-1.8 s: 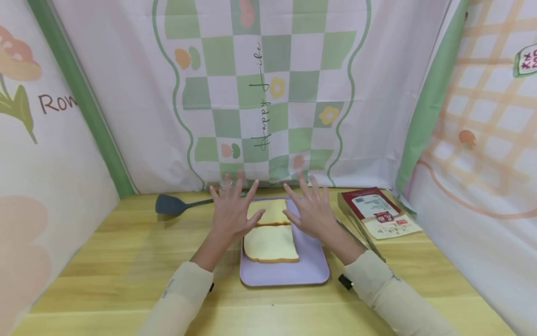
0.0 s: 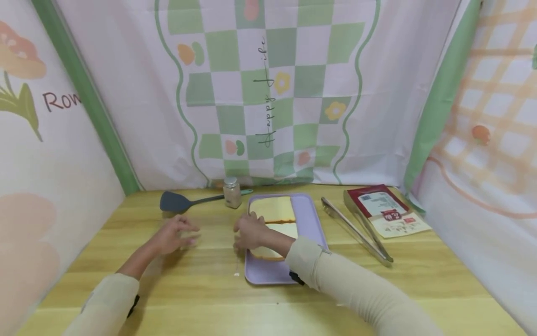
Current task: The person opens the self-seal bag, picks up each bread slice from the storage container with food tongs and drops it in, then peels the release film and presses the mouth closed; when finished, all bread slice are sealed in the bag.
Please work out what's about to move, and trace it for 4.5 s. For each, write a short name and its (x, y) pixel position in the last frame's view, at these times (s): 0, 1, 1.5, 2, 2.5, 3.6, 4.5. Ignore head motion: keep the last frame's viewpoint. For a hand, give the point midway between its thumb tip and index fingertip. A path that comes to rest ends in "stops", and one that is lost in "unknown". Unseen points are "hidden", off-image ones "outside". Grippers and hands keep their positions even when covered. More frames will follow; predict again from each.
right hand: (245, 240) (247, 249) (245, 250) (236, 243) (239, 246) (241, 255) (228, 251)

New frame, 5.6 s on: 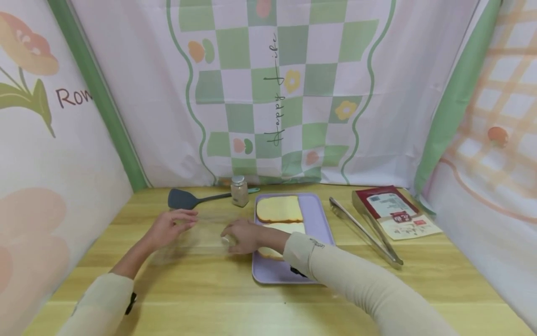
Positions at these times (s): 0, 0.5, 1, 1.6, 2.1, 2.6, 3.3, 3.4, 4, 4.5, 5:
right hand: (235, 243) (236, 238) (236, 240) (236, 244) (244, 241) (251, 231) (272, 227) (277, 226) (315, 222) (349, 220) (363, 229)

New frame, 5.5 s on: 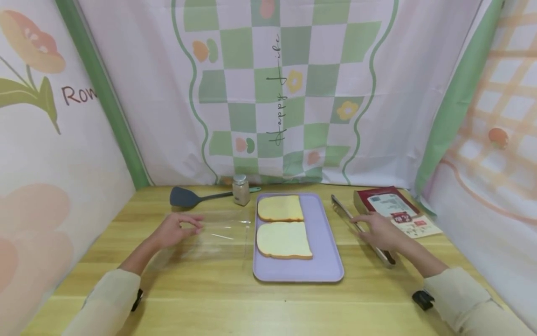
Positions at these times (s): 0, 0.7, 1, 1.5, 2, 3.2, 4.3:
metal food tongs: (367, 231) (368, 229) (365, 226) (355, 234) (357, 244) (353, 242) (353, 234)
right hand: (365, 228) (365, 221) (361, 217) (356, 227) (357, 236) (355, 236) (356, 227)

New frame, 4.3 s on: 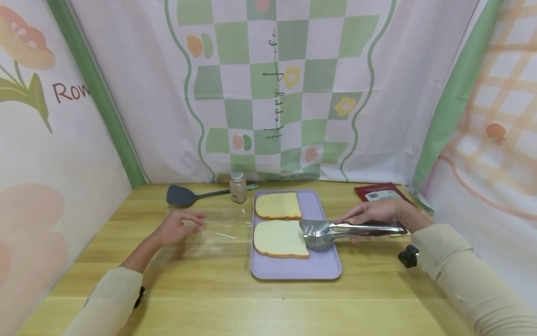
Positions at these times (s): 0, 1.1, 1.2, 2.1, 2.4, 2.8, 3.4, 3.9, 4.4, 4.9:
metal food tongs: (351, 231) (350, 225) (348, 226) (342, 231) (341, 233) (340, 239) (339, 238) (333, 230) (316, 231) (302, 229)
white bread slice: (279, 239) (279, 239) (279, 239) (276, 239) (276, 241) (275, 243) (274, 238) (269, 226) (252, 230) (242, 230)
right hand: (354, 224) (354, 219) (352, 219) (348, 226) (347, 229) (344, 236) (342, 236) (337, 229) (319, 229) (305, 226)

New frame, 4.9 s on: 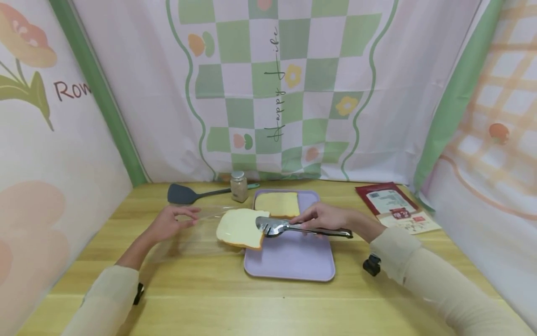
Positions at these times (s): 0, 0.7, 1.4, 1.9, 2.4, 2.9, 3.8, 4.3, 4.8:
metal food tongs: (303, 229) (283, 229) (273, 227) (269, 226) (258, 224) (252, 225) (253, 229) (256, 226) (252, 223)
white bread slice: (243, 229) (225, 229) (217, 228) (211, 229) (202, 226) (197, 228) (200, 233) stops
right hand: (306, 226) (287, 225) (278, 223) (274, 223) (262, 222) (256, 222) (257, 227) (261, 223) (257, 220)

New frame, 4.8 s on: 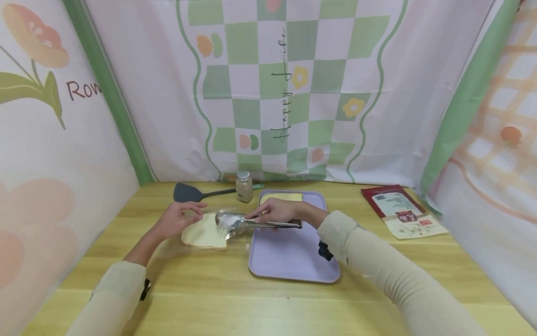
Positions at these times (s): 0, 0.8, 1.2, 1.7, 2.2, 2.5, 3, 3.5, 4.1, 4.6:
metal food tongs: (258, 223) (276, 223) (294, 222) (313, 218) (329, 214) (336, 214) (346, 215) stops
right hand: (262, 220) (281, 218) (300, 218) (321, 214) (338, 210) (346, 210) (355, 209) (358, 211) (356, 211) (353, 212)

